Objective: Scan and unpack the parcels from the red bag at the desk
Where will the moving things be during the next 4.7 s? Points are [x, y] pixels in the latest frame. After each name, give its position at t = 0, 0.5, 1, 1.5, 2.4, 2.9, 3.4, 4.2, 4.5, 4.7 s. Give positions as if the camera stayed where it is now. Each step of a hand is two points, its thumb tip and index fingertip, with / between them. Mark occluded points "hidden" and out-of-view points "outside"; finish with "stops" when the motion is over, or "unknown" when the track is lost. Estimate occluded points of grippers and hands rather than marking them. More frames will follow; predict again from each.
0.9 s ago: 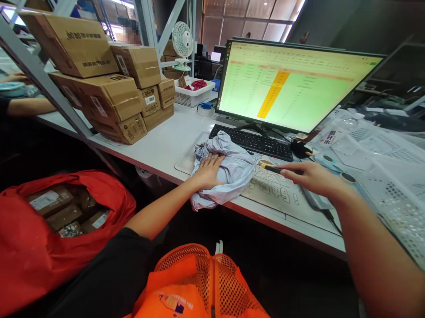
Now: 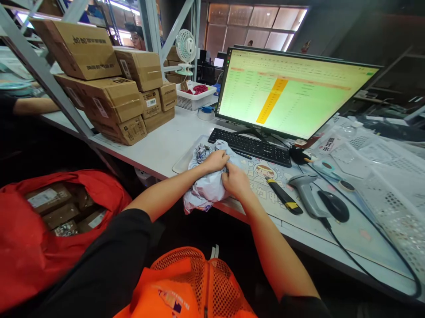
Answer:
grey plastic mailer bag: [207, 178] [209, 179] [213, 186] [210, 186] [245, 239] hidden hidden hidden hidden hidden
white and cream soft packet: hidden hidden [226, 177] [220, 173] [216, 163] [212, 155] [228, 168] [228, 172] [224, 172] [220, 169]
left hand: [225, 156]/[226, 161] [226, 156]/[225, 158] [206, 140]/[205, 138] [223, 181]/[217, 161] unknown
right hand: [226, 173]/[222, 170] [227, 179]/[232, 188] [241, 222]/[246, 236] [223, 161]/[221, 154] [240, 219]/[234, 221] unknown

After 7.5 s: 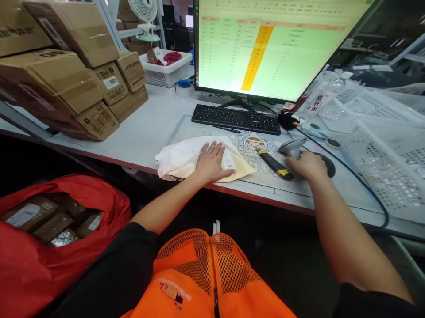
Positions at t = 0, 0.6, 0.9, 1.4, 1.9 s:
grey barcode scanner: [294, 153] [263, 156] [282, 137] [306, 152] [306, 152]
right hand: [287, 157]/[301, 155] [264, 171]/[271, 172] [277, 149]/[283, 153] [281, 133]/[285, 127] [247, 128]/[248, 123]

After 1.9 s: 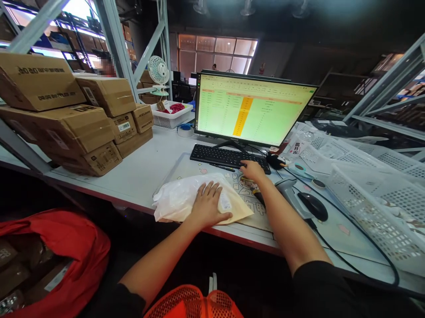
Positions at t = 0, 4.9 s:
left hand: [230, 213]/[222, 189] [183, 205]/[175, 183]

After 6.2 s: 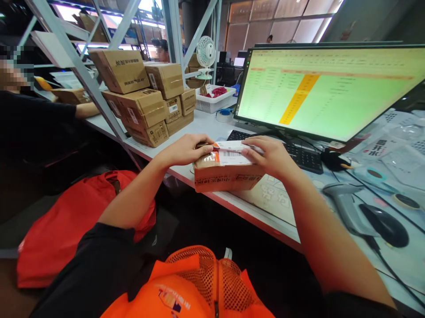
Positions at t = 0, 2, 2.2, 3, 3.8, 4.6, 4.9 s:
black and yellow utility knife: [313, 207] [313, 207] [313, 207] [313, 207] [304, 198] [267, 194] [269, 220]
grey barcode scanner: [348, 207] hidden [343, 172] [357, 210] stops
cardboard box with white and orange label: [229, 166] [236, 177] [235, 179] [231, 166] [238, 160] [229, 170] [226, 165]
left hand: [215, 148]/[215, 147] [247, 151]/[235, 154] [244, 148]/[236, 140] [214, 181]/[201, 155] [215, 174]/[199, 142] [216, 180]/[227, 153] [211, 175]/[213, 147]

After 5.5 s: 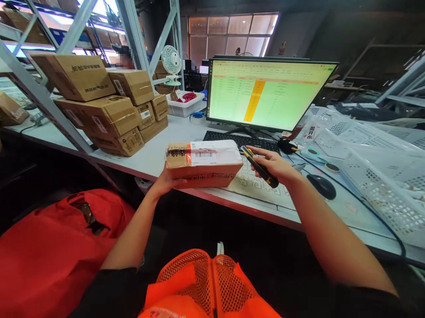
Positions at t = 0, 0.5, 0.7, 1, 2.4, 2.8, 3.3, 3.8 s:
black and yellow utility knife: [260, 168] [267, 183] [269, 197] [273, 208] [282, 181] [261, 143] [255, 145] [266, 175]
cardboard box with white and orange label: [203, 163] [202, 169] [205, 174] [211, 172] [218, 165] [215, 164] stops
left hand: [189, 181]/[183, 161] [187, 185]/[186, 177] [188, 187]/[186, 176] [189, 186]/[185, 164] [195, 177]/[185, 151] [196, 149]/[197, 138] [189, 136]/[187, 150] [193, 131]/[190, 145]
right hand: [252, 158]/[246, 148] [254, 171]/[246, 159] [258, 182]/[248, 170] [261, 192]/[251, 178] [281, 182]/[280, 175] [258, 148]/[251, 136] [255, 152]/[255, 145] [263, 171]/[264, 166]

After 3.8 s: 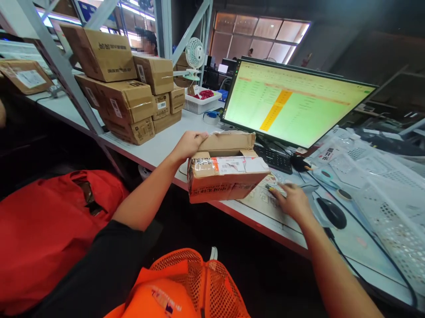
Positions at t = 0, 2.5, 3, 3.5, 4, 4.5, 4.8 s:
black and yellow utility knife: [276, 190] [284, 202] stops
grey barcode scanner: [312, 200] [312, 200] [312, 200] [312, 200] [305, 192] [307, 185] [309, 179]
white beauty product box: hidden hidden hidden [234, 167] [240, 183] [240, 190] [242, 189]

